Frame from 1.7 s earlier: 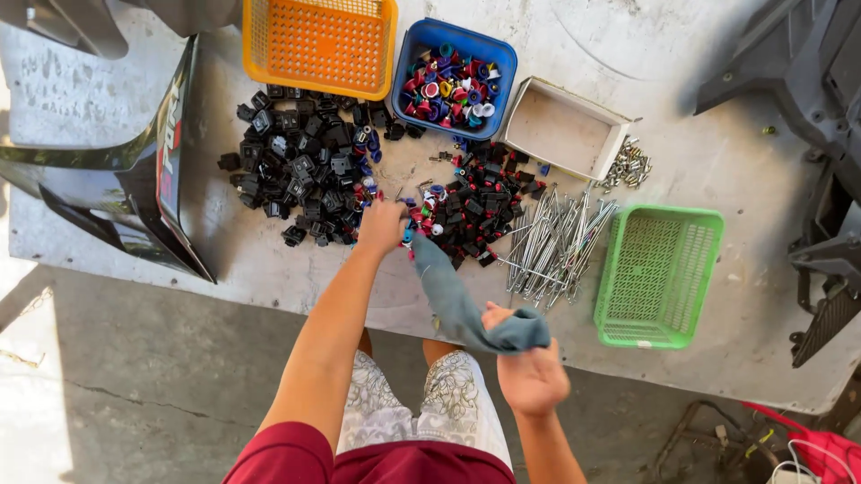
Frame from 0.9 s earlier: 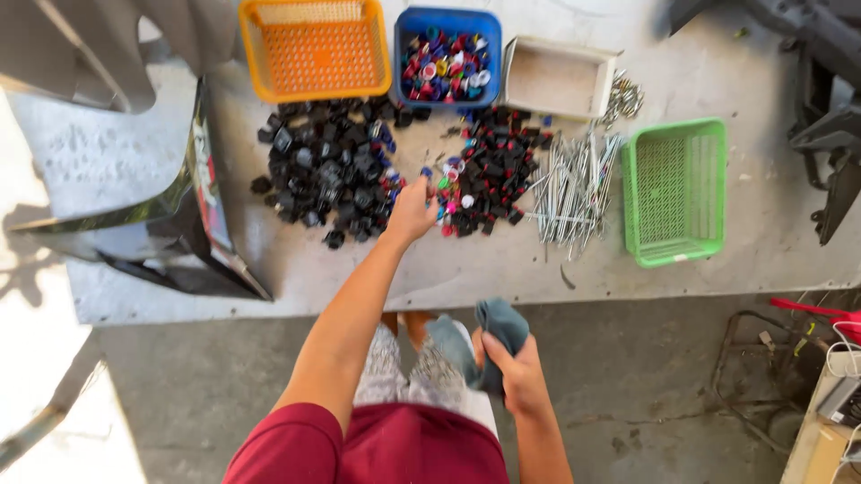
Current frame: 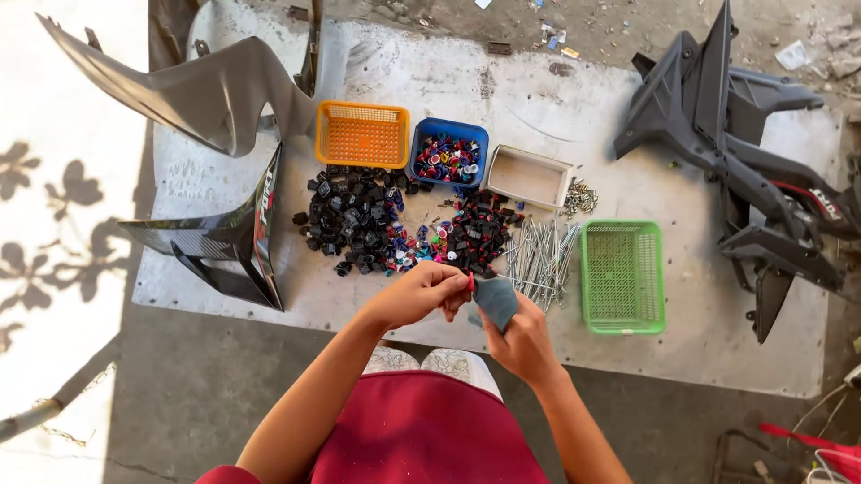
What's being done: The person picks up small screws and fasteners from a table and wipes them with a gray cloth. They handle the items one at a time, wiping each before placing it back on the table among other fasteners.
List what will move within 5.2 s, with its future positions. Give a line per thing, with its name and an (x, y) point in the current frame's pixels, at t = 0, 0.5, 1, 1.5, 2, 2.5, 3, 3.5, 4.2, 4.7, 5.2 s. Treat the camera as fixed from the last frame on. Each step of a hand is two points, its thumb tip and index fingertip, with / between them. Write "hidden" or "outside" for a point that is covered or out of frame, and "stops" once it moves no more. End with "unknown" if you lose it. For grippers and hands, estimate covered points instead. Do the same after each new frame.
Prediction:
gray cloth: (495, 302) (534, 287) (522, 278) (475, 288) (450, 290) (492, 281) (520, 273) (504, 289) (417, 274) (390, 292) (421, 286)
small red fastener: (471, 282) (510, 278) (491, 269) (438, 280) (449, 267) (461, 253) (499, 265) (492, 269) hidden hidden hidden
left hand: (467, 279)/(464, 302) (510, 291)/(508, 275) (493, 281)/(495, 270) (442, 287)/(441, 277) (433, 273)/(441, 266) (459, 264)/(459, 251) (497, 284)/(504, 275) (484, 285)/(489, 274) (407, 265)/(416, 261) (392, 266)/(401, 267) (412, 263)/(416, 274)
right hand: (481, 308)/(480, 301) (513, 284)/(516, 285) (502, 282)/(504, 285) (450, 288)/(453, 289) (433, 295)/(438, 280) (476, 286)/(478, 275) (514, 274)/(499, 270) (489, 286)/(499, 273) (415, 289)/(415, 270) (397, 286)/(406, 282) (427, 291)/(426, 277)

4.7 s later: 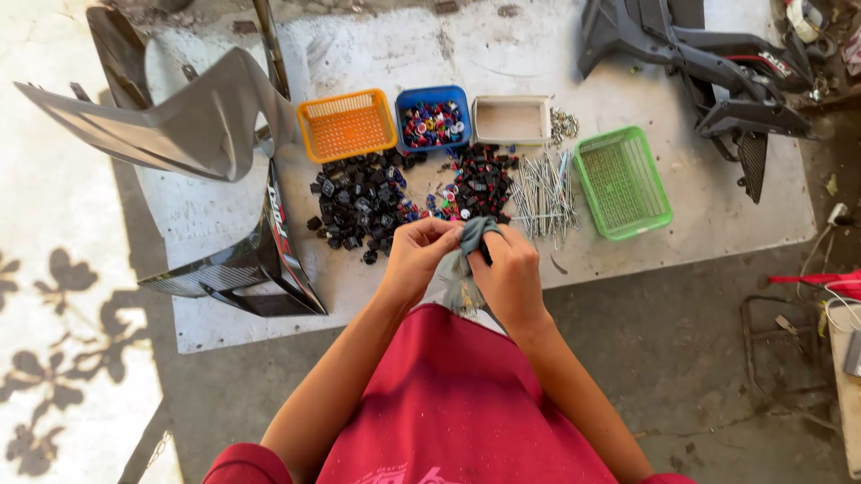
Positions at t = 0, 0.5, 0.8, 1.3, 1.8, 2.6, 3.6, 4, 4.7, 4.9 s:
gray cloth: (467, 253) (495, 238) (519, 235) (534, 221) (516, 220) (457, 264) (457, 255) (519, 228) (482, 219) (489, 234)
left hand: (456, 231)/(464, 230) (472, 224)/(476, 235) (497, 221)/(498, 219) (503, 221)/(510, 229) (504, 229)/(503, 222) (375, 201)/(369, 204) (426, 199)/(423, 199) (433, 225)/(427, 220) (454, 205)/(455, 213) (458, 212)/(462, 219)
right hand: (471, 245)/(480, 238) (501, 241)/(497, 227) (522, 233)/(524, 221) (531, 237)/(547, 224) (514, 229)/(509, 220) (464, 265)/(464, 272) (482, 255)/(477, 253) (561, 214)/(547, 218) (483, 236)/(481, 228) (489, 245)/(488, 236)

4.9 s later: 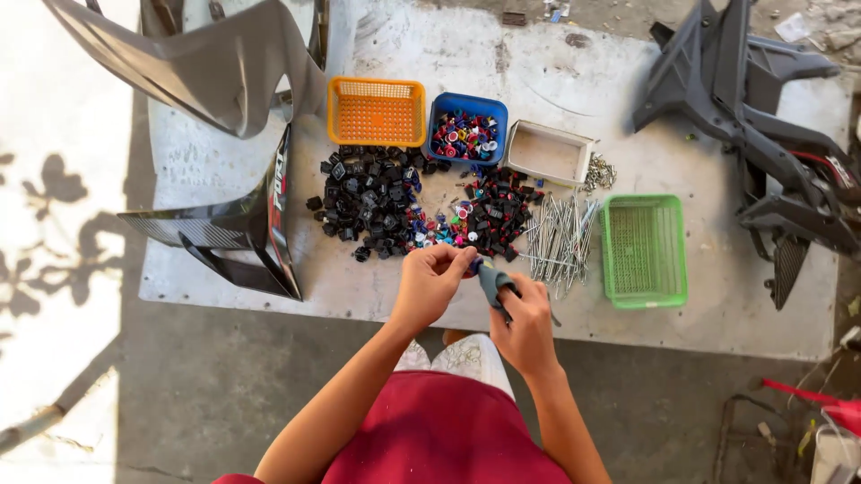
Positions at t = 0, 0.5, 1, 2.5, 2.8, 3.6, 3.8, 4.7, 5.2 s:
gray cloth: (495, 286) (480, 336) (525, 356) (545, 299) (511, 279) (514, 268) (537, 248) (482, 227) (491, 229)
small blue fastener: (475, 265) (466, 315) (518, 311) (533, 276) hidden hidden hidden (496, 209) hidden
left hand: (469, 252)/(472, 260) (468, 301)/(464, 313) (503, 320)/(513, 311) (519, 290)/(539, 284) (492, 286)/(499, 270) (494, 257)/(501, 261) (510, 245)/(519, 250) (495, 204)/(493, 205) (470, 158)/(466, 160)
right hand: (493, 297)/(494, 289) (481, 346)/(481, 337) (528, 318)/(521, 318) (542, 273)/(537, 285) (501, 277)/(506, 264) (510, 266)/(525, 264) (527, 248)/(533, 248) (501, 210)/(499, 217) (510, 227)/(508, 224)

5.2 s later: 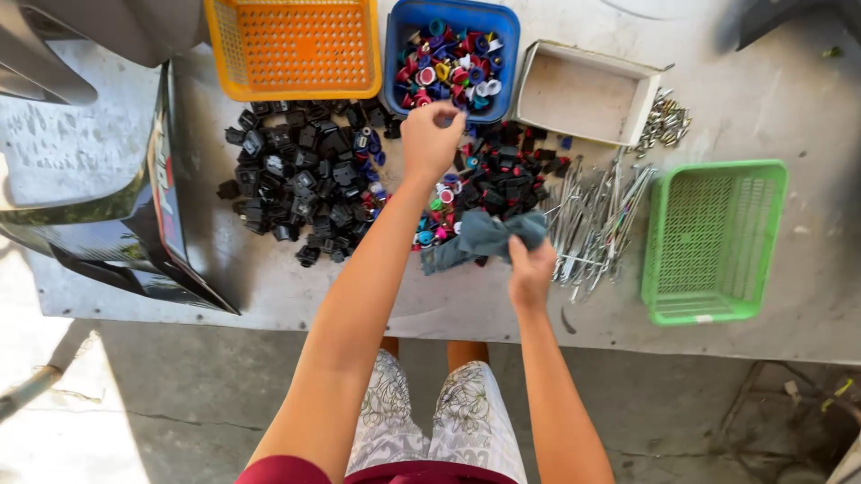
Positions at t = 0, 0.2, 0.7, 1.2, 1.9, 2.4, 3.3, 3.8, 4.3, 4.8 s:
gray cloth: (487, 237) (514, 260) (540, 315) (584, 374) outside outside outside outside outside outside
small blue fastener: hidden hidden hidden (472, 272) hidden hidden outside outside outside outside
left hand: (464, 114)/(458, 115) (464, 145)/(457, 142) (479, 183)/(462, 179) (483, 279)/(475, 265) outside outside outside outside outside outside
right hand: (516, 238)/(514, 232) (565, 290)/(565, 266) (629, 352)/(599, 333) (689, 354)/(628, 335) outside/(589, 461) outside outside outside outside (478, 481)/(476, 471)

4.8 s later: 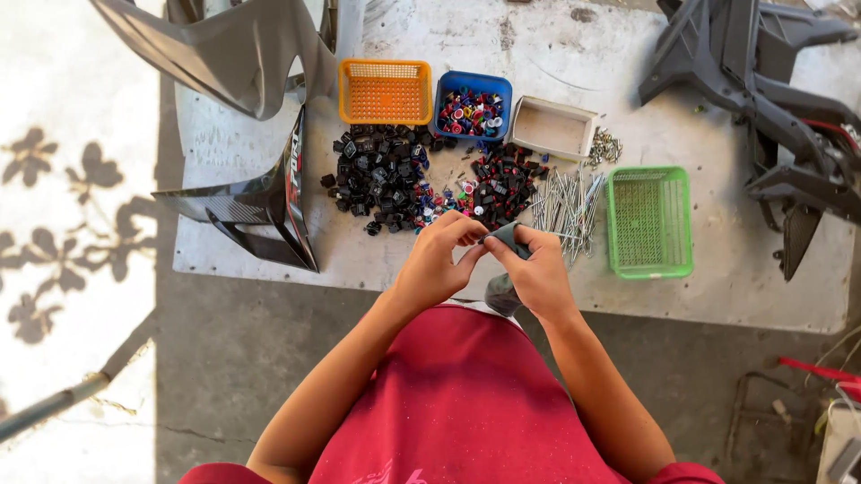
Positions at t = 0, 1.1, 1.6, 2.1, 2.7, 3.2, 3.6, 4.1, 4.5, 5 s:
gray cloth: (506, 253) (518, 281) (564, 253) (548, 253) (496, 252) (440, 286) (440, 296) (476, 297) (485, 294) (490, 227)
small blue fastener: (483, 238) (518, 253) hidden hidden hidden hidden hidden hidden hidden hidden
left hand: (482, 246)/(485, 231) (511, 263)/(515, 255) (539, 268)/(553, 252) (530, 260)/(530, 252) (446, 197)/(449, 201) (444, 163)/(438, 156) (437, 222)/(434, 216) (434, 214)/(431, 200) (435, 201)/(429, 194) (454, 222)/(458, 208)
right hand: (491, 242)/(490, 246) (530, 261)/(520, 262) (551, 259)/(562, 249) (536, 264)/(544, 250) (524, 205)/(522, 227) (461, 273)/(464, 282) (457, 277)/(461, 286) (485, 278)/(493, 286) (490, 275)/(494, 282) (471, 239)/(475, 219)

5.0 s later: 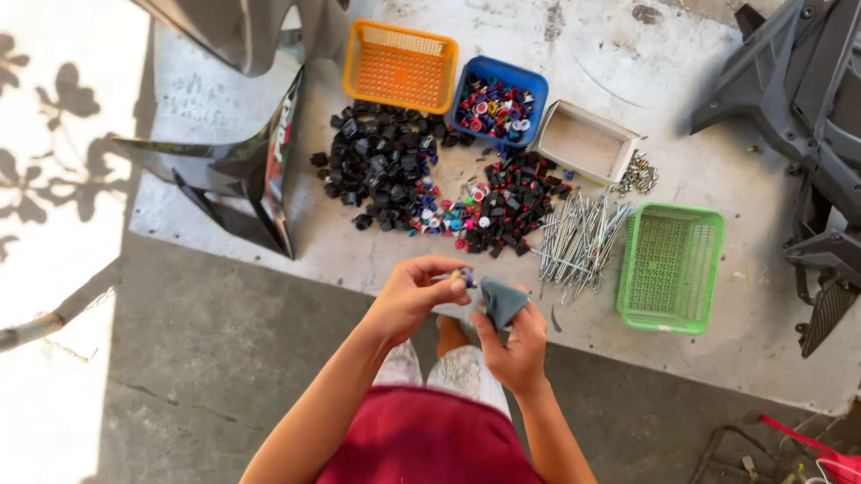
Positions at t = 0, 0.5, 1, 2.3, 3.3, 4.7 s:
gray cloth: (499, 302) (462, 335) (523, 359) (562, 325) (465, 328) (487, 311)
blue fastener with bolt: (463, 277) (458, 302) (506, 320) (543, 305) (458, 345) hidden
left hand: (458, 283)/(466, 265) (450, 309)/(468, 294) (489, 321)/(510, 304) (552, 329)/(555, 300) (455, 355)/(433, 357) (465, 186)/(462, 183)
right hand: (475, 313)/(484, 290) (460, 326)/(474, 316) (504, 351)/(526, 348) (548, 323)/(551, 335) (466, 348)/(470, 348) (507, 311)/(508, 334)

